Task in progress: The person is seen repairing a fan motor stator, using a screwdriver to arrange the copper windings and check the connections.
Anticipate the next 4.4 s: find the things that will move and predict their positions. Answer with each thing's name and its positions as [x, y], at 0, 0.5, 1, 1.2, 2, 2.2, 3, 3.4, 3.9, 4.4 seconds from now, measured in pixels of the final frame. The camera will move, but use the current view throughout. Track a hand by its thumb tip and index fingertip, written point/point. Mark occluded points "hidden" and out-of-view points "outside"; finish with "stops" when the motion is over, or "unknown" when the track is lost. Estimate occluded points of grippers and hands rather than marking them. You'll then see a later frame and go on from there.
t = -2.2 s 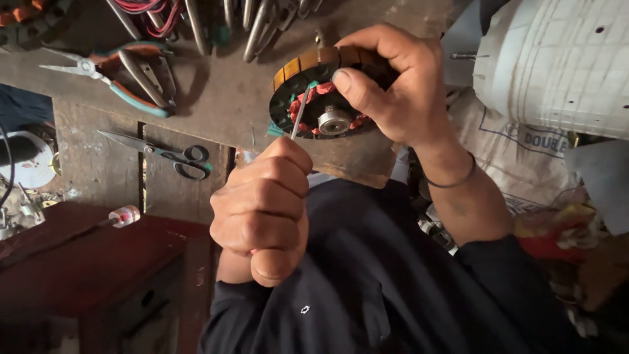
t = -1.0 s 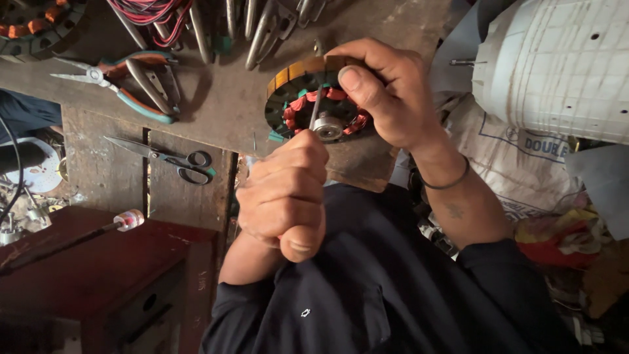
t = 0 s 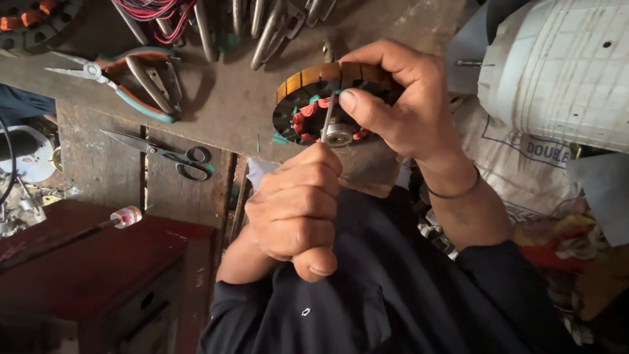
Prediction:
fan motor stator with copper windings: [332, 104] [331, 106] [330, 111] [331, 108] [329, 106] [331, 106] [325, 104] [328, 103] [324, 101] [316, 101]
red-handled screwdriver: [320, 151] [323, 149] [330, 152] [326, 148] [333, 144] [313, 156] [322, 141] [336, 136] [306, 154] [311, 143]
left hand: [335, 240]/[329, 229] [334, 235]/[328, 225] [353, 228]/[347, 221] [344, 222]/[340, 216] [357, 220]/[342, 215] [307, 228]/[310, 223] [331, 204]/[327, 205] [353, 202]/[350, 197] [306, 226]/[300, 229] [321, 205]/[313, 197]
right hand: [348, 92]/[342, 74] [345, 95]/[344, 82] [348, 100]/[345, 85] [359, 97]/[342, 78] [354, 73]/[339, 66] [367, 78]/[351, 67] [352, 68]/[340, 58] [351, 71]/[343, 61] [366, 73]/[347, 57] [337, 69]/[335, 62]

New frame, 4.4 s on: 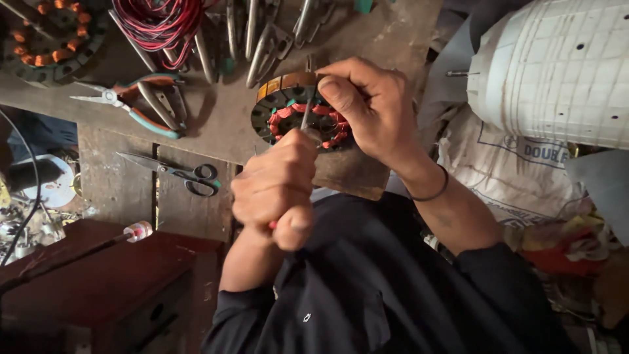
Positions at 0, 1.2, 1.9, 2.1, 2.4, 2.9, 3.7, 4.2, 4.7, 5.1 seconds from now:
fan motor stator with copper windings: [308, 112] [338, 158] [344, 155] [338, 116] [342, 109] [336, 105] [333, 98] [320, 98] stops
red-handled screwdriver: [299, 148] [258, 200] [266, 201] [260, 186] [272, 192] [310, 176] [311, 148] [295, 162] [294, 148] [303, 134]
left hand: [308, 203]/[303, 198] [305, 175]/[289, 154] [311, 175]/[295, 153] [290, 146]/[276, 127] [297, 164]/[285, 150] [351, 146]/[334, 120] [357, 125]/[341, 123] [348, 129]/[326, 96] [340, 114]/[324, 95] [330, 107]/[325, 94]
right hand: [324, 82]/[324, 77] [384, 183]/[369, 156] [397, 158]/[403, 144] [389, 122]/[400, 100] [394, 106]/[406, 97] [389, 97]/[398, 90] [373, 94]/[383, 68] [366, 106]/[354, 78] [367, 103]/[355, 76] [359, 100]/[344, 83]

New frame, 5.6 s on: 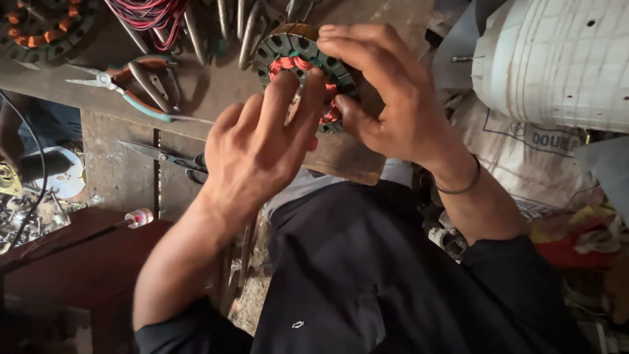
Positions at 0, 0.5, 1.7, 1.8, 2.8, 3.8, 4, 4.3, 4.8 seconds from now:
red-handled screwdriver: [251, 131] [265, 110] [240, 123] [244, 121] [256, 126] [242, 106] [281, 116] [265, 132] [272, 134]
left hand: [312, 117]/[316, 68] [310, 88]/[304, 83] [297, 109]/[301, 72] [305, 113]/[306, 81] [300, 93]/[287, 74] [306, 108]/[316, 71] [321, 93]/[317, 76] [303, 111]/[306, 82] [333, 119]/[314, 82]
right hand: [338, 94]/[325, 43] [331, 90]/[318, 73] [320, 81]/[314, 53] [324, 78]/[313, 45] [334, 81]/[325, 49] [344, 84]/[331, 51] [344, 84]/[328, 43] [319, 85]/[324, 52] [324, 83]/[333, 54]

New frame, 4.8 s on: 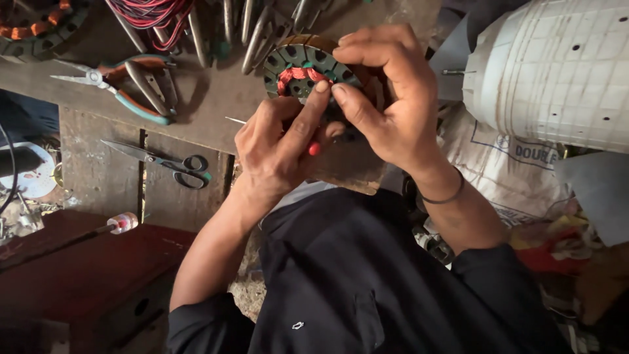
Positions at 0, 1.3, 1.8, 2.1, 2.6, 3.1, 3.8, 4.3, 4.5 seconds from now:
red-handled screwdriver: [280, 138] [292, 163] [281, 146] [312, 148] [285, 156] [287, 156] [279, 154] [302, 153] [299, 169]
left hand: [341, 125]/[326, 88] [328, 130]/[317, 114] [326, 125]/[344, 103] [340, 126]/[333, 118] [327, 124]/[341, 108] [318, 140]/[341, 108] [320, 140]/[338, 116] [347, 127]/[332, 114] [335, 147]/[331, 125]
right hand: [337, 89]/[347, 61] [374, 85]/[350, 51] [369, 82]/[347, 50] [371, 81]/[348, 49] [367, 83]/[345, 51] stops

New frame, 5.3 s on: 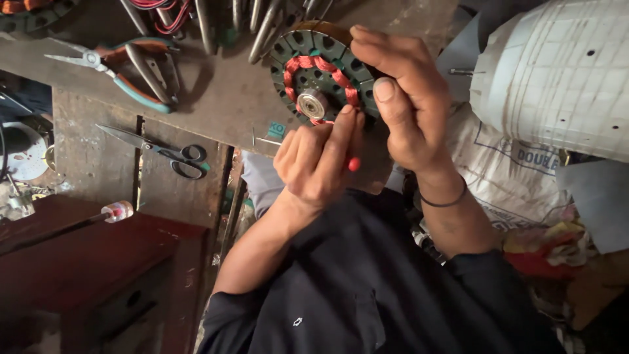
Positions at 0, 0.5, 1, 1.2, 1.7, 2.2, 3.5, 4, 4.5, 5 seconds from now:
fan motor stator with copper windings: [323, 79] [352, 91] [355, 153] [348, 184] [349, 115] [346, 105] [344, 110] stops
red-handled screwdriver: [314, 154] [230, 139] [265, 170] [281, 137] [320, 150] [240, 160] [273, 185] [255, 200] [253, 204] [250, 204]
left hand: [356, 115]/[347, 106] [256, 105]/[232, 75] [305, 140]/[301, 122] [325, 125]/[316, 93] [374, 158]/[376, 122] [281, 137]/[272, 128] [302, 168]/[296, 158] [293, 186]/[284, 173] [282, 186]/[279, 177] [283, 187]/[277, 178]
right hand: [382, 87]/[360, 47] [411, 93]/[420, 54] [394, 172]/[397, 152] [363, 238]/[367, 235] [363, 175]/[407, 124] [356, 164]/[392, 107] [375, 132]/[385, 126] [374, 134]/[385, 128] [371, 159]/[363, 140] [379, 148]/[367, 129]

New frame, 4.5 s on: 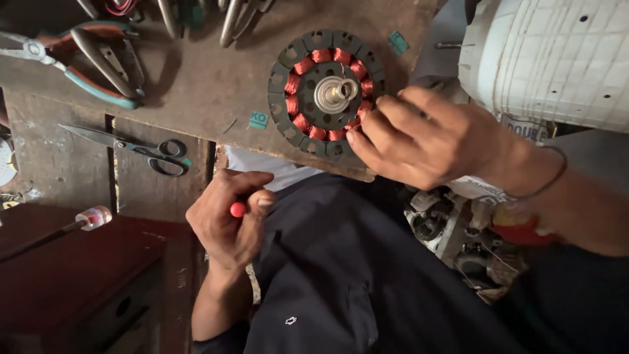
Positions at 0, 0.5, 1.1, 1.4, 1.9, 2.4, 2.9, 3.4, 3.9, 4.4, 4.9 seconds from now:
red-handled screwdriver: [235, 206] [232, 207] [233, 209] [243, 207] [249, 204] [249, 204] [251, 204] [255, 203] stops
left hand: [267, 185]/[262, 174] [268, 185]/[260, 175] [268, 188]/[259, 178] [276, 187]/[267, 178] [279, 183]/[272, 178] [278, 183]/[273, 179] [280, 183]/[273, 180] [283, 182]/[278, 180] stops
right hand: [362, 148]/[353, 128] [371, 136]/[358, 116] [381, 140]/[369, 109] [368, 126]/[376, 116] [389, 105]/[390, 100] [375, 121]/[370, 118] [376, 116]/[395, 119] [373, 129]/[357, 126] [371, 116]/[387, 119] [368, 159]/[372, 125] [367, 155]/[369, 126]

